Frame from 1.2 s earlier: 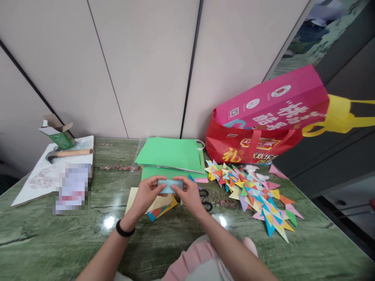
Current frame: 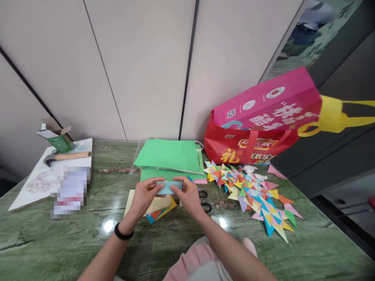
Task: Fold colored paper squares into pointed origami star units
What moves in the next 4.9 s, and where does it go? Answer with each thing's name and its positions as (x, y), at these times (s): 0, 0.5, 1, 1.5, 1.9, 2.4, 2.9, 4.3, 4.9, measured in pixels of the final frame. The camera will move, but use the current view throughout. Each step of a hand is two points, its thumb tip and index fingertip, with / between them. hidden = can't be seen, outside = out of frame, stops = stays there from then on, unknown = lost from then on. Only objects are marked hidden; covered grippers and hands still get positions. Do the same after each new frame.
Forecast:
left hand: (167, 185)/(166, 180) (167, 185)/(166, 181) (167, 185)/(165, 181) (168, 186)/(166, 182) (167, 186)/(167, 182) (167, 187)/(168, 184) (168, 188)/(167, 181) (172, 187)/(171, 185) (168, 187)/(168, 180)

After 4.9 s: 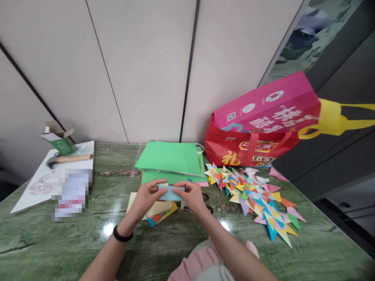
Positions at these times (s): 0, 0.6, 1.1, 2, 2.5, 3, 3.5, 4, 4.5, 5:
light blue paper square: (171, 193) (170, 189) (170, 189) (163, 186) (167, 190) (168, 188) (167, 189) (169, 187) (167, 187) (168, 182)
left hand: (169, 189)/(169, 183) (166, 187)/(166, 185) (165, 186)/(165, 184) (157, 183)/(158, 181) (166, 186)/(165, 183) (164, 190)/(159, 186) (165, 187)/(159, 187) (161, 180)/(156, 182) (159, 179)/(155, 182) (165, 183)/(161, 178)
right hand: (174, 189)/(174, 187) (168, 197)/(172, 190) (169, 196)/(172, 192) (175, 189)/(178, 186) (173, 189)/(179, 183) (177, 189)/(172, 179) (173, 193)/(169, 187) (166, 202)/(167, 197) (166, 201)/(167, 200) (171, 192)/(173, 194)

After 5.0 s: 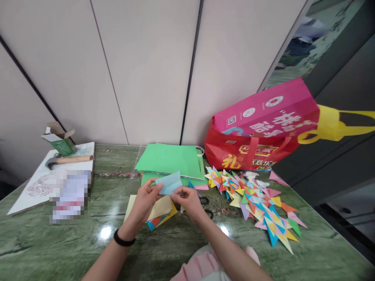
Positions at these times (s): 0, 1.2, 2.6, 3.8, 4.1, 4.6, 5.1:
light blue paper square: (169, 184) (174, 187) (170, 192) (172, 187) (171, 184) (170, 184) (161, 184)
left hand: (166, 186)/(162, 181) (172, 195)/(170, 191) (172, 203)/(172, 200) (174, 194)/(173, 194) (173, 193)/(171, 193) (172, 192)/(169, 196) (163, 191)/(160, 192)
right hand: (171, 195)/(174, 197) (171, 196)/(173, 191) (169, 201)/(169, 195) (172, 197)/(180, 179) (172, 196)/(179, 181) (172, 196)/(177, 187) (180, 187)/(182, 180)

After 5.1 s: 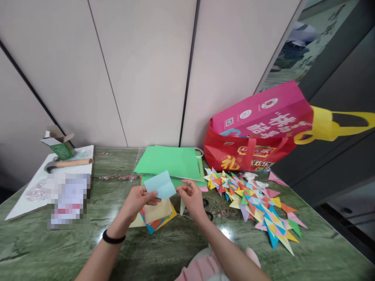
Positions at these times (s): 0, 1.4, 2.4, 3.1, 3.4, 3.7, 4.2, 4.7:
light blue paper square: (160, 187) (164, 205) (167, 206) (167, 207) (168, 208) (168, 208) (168, 208) (169, 213)
left hand: (162, 194)/(159, 194) (166, 190)/(165, 196) (171, 197)/(169, 205) (172, 198)/(167, 206) (172, 199)/(168, 206) (172, 198)/(168, 205) (173, 201)/(169, 205) (174, 205)/(167, 210)
right hand: (179, 189)/(182, 182) (172, 199)/(165, 191) (170, 199)/(173, 194) (171, 201)/(173, 195) (171, 200)/(173, 194) (171, 200)/(173, 194) (171, 201)/(174, 194) (170, 200)/(171, 199)

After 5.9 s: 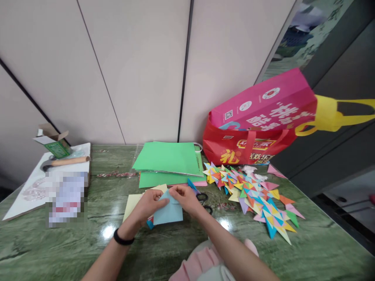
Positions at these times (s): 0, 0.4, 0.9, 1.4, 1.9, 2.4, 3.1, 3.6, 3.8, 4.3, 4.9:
light blue paper square: (168, 209) (167, 206) (168, 207) (168, 206) (168, 206) (164, 206) (158, 203) (168, 209) (169, 210) (161, 204) (167, 196)
left hand: (172, 200)/(165, 205) (170, 196)/(166, 204) (172, 198)/(167, 205) (172, 197)/(167, 203) (172, 197)/(168, 202) (168, 197)/(166, 201) (163, 194)/(160, 198) (172, 199)/(163, 205) (173, 201)/(162, 207) (166, 195)/(161, 200) (169, 192)/(167, 192)
right hand: (168, 192)/(171, 197) (167, 195)/(172, 197) (168, 195)/(172, 197) (169, 193)/(171, 196) (168, 194)/(171, 195) (166, 198)/(168, 198) (173, 196)/(166, 190) (170, 194)/(172, 197) (171, 194)/(172, 197) (172, 194)/(172, 197) (170, 192)/(171, 191)

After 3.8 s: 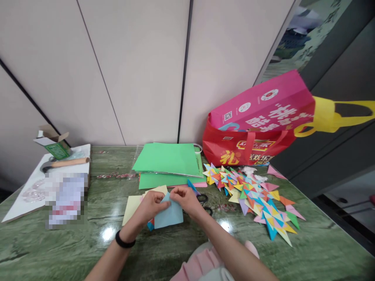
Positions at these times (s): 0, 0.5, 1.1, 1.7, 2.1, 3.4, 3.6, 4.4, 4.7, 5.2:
light blue paper square: (169, 212) (161, 205) (167, 197) (166, 189) (170, 181) (174, 180) stops
left hand: (173, 203)/(162, 208) (166, 196)/(161, 201) (169, 193)/(167, 193) (167, 193)/(168, 192) (166, 194)/(168, 192) (169, 190)/(168, 190) (170, 192)/(169, 190) (171, 192)/(167, 180) (167, 191)/(165, 179) (162, 192)/(166, 191)
right hand: (171, 195)/(172, 198) (172, 195)/(172, 198) (170, 193)/(171, 192) (171, 194)/(170, 192) (172, 191)/(174, 191) (173, 189)/(177, 190) stops

